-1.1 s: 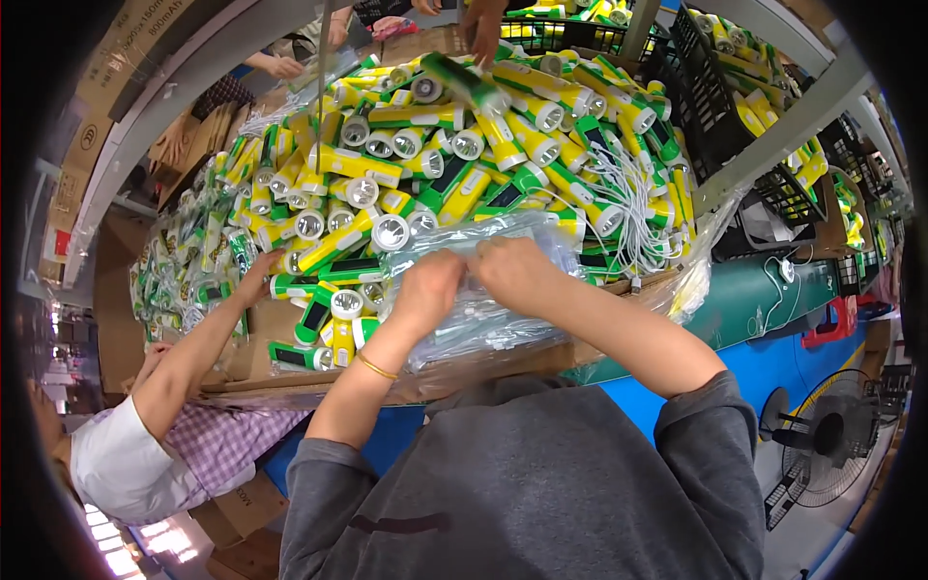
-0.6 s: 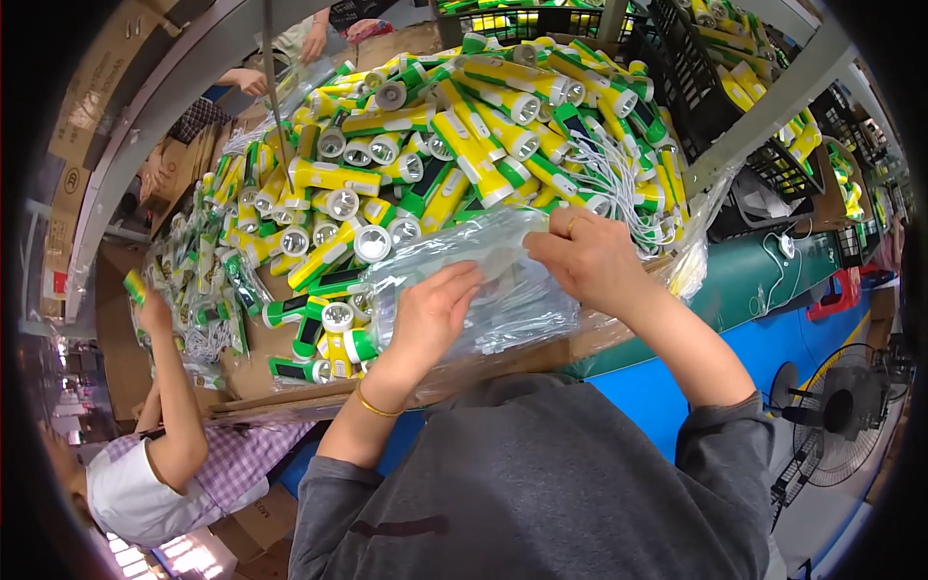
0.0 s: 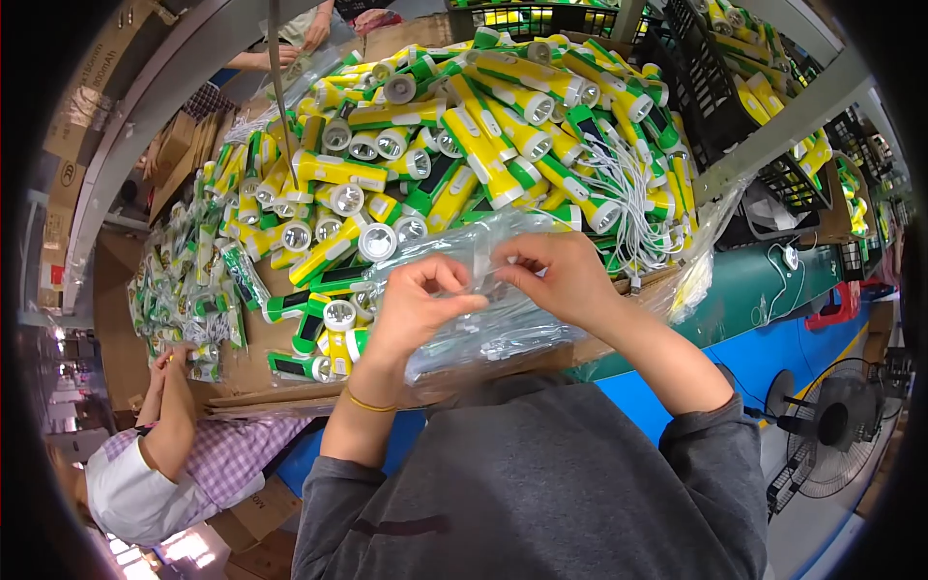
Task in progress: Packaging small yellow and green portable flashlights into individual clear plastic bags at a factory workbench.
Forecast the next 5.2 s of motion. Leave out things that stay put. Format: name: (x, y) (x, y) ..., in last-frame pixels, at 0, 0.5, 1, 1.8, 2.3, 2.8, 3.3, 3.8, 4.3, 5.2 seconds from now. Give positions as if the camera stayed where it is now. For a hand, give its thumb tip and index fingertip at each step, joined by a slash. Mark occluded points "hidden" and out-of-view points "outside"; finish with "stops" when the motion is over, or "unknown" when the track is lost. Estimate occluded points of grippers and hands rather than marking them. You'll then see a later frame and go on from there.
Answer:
clear printed plastic bag: (478, 275) (452, 285) (461, 295) (457, 264) (458, 292) (475, 283) (455, 270) (502, 283) (226, 272) hidden
yellow and green flashlight: (483, 157) (481, 152) (372, 239) (447, 255) (454, 296) (472, 275) (442, 267) (508, 270) (229, 273) hidden
short white cable: hidden hidden hidden (592, 220) (364, 295) (503, 261) hidden hidden hidden hidden
left hand: (467, 295)/(458, 286) (391, 315)/(389, 301) (425, 315)/(423, 277) (398, 321)/(413, 274) (433, 322)/(434, 266) (433, 331)/(444, 272) (497, 271)/(501, 249) (392, 290)/(386, 288) (178, 294)/(177, 297) (425, 312)/(424, 306)
right hand: (498, 274)/(502, 261) (487, 163)/(506, 144) (410, 323)/(398, 206) (580, 235)/(589, 225) (470, 276)/(459, 281) (558, 250)/(543, 242) (533, 248)/(526, 239) (614, 234)/(604, 233) (492, 260)/(484, 246) (469, 301)/(475, 296)

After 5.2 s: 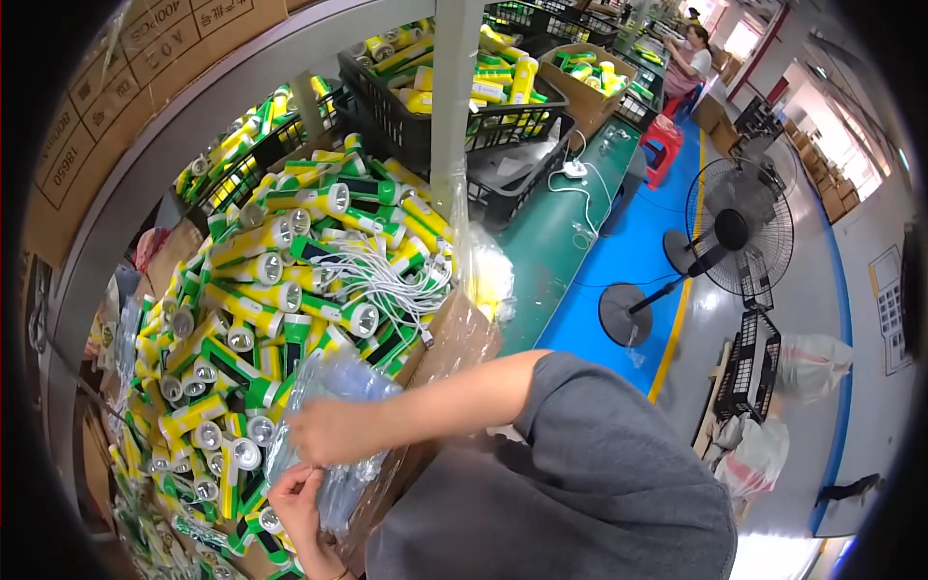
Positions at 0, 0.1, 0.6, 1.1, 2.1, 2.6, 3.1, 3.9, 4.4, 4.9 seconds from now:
clear printed plastic bag: (319, 428) (311, 423) (306, 439) (289, 461) (290, 433) (304, 443) (306, 442) (318, 426) (288, 429) (305, 436)
yellow and green flashlight: (244, 307) (244, 307) (244, 307) (244, 307) (282, 528) (304, 440) (305, 435) (320, 417) (288, 427) (295, 434)
short white cable: hidden hidden hidden hidden hidden hidden (359, 250) (350, 381) hidden hidden
left hand: (315, 475)/(311, 472) (313, 471)/(309, 467) (318, 459)/(310, 462) (301, 483)/(295, 485) (303, 486)/(284, 464) (305, 482)/(286, 445) (314, 489)/(286, 456) (327, 477)/(298, 435) (280, 469)/(264, 451) (238, 506)/(239, 501)
right hand: (326, 450)/(328, 443) (334, 412)/(336, 405) (310, 433)/(308, 416) (370, 478)/(357, 473) (296, 491)/(251, 482) (326, 394)/(319, 381) (353, 222)/(349, 217) (390, 387)/(386, 380) (327, 392)/(322, 387) (329, 382)/(318, 365)

